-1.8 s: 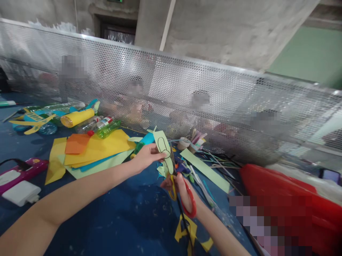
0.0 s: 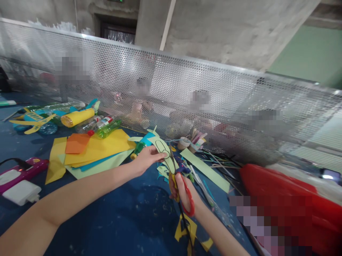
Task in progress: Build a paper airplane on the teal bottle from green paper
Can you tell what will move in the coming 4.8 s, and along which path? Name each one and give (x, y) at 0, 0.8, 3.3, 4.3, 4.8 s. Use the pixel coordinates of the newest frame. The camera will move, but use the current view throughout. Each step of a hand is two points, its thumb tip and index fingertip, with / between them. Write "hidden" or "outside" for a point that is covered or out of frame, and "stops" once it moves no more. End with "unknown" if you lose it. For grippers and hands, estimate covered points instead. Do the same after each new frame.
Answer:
left hand: (169, 154)/(168, 153) (169, 154)/(167, 153) (167, 156)/(164, 147) (166, 153)/(162, 146) (165, 152)/(161, 146)

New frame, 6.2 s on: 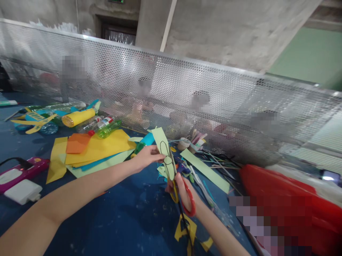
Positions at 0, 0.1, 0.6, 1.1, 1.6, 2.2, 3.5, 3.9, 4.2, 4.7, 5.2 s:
light green paper with propeller outline: (166, 156) (166, 156) (167, 156) (167, 157) (167, 157) (166, 156) (169, 162) (169, 162) (169, 162) (169, 162) (165, 163)
left hand: (168, 156)/(167, 154) (168, 156)/(168, 154) (168, 155)/(168, 153) (167, 153)/(166, 154) (167, 153)/(166, 155) (166, 149)/(165, 148) (170, 159)/(168, 158) (171, 159)/(168, 158) (171, 159)/(169, 158) (170, 158)/(169, 157) (167, 156)/(166, 156)

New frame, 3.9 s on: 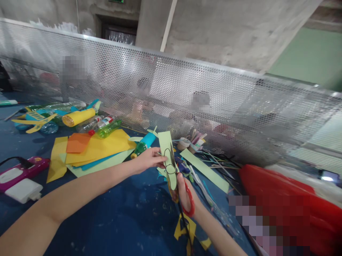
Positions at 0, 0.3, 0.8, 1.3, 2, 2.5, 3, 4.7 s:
light green paper with propeller outline: (169, 161) (169, 162) (169, 162) (165, 162) (162, 160) (160, 155) (165, 155) (161, 151)
left hand: (170, 158)/(168, 158) (170, 158)/(169, 158) (170, 157)/(169, 157) (167, 156)/(166, 156) (165, 154)/(163, 154) (163, 152)/(161, 152) (168, 157)/(166, 164) (166, 152)/(166, 153)
right hand: (177, 172)/(174, 191) (177, 171)/(175, 193) (176, 171)/(175, 190) (174, 170)/(176, 189) (172, 170)/(176, 189) (172, 170)/(176, 188) (172, 172)/(175, 189) (177, 176)/(162, 185)

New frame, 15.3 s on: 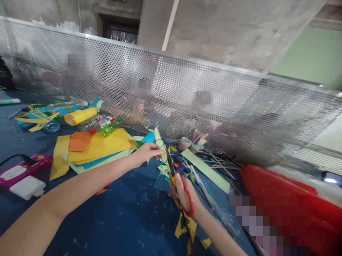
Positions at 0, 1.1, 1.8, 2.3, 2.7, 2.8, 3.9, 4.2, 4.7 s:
light green paper with propeller outline: (160, 144) (162, 146) (165, 149) stops

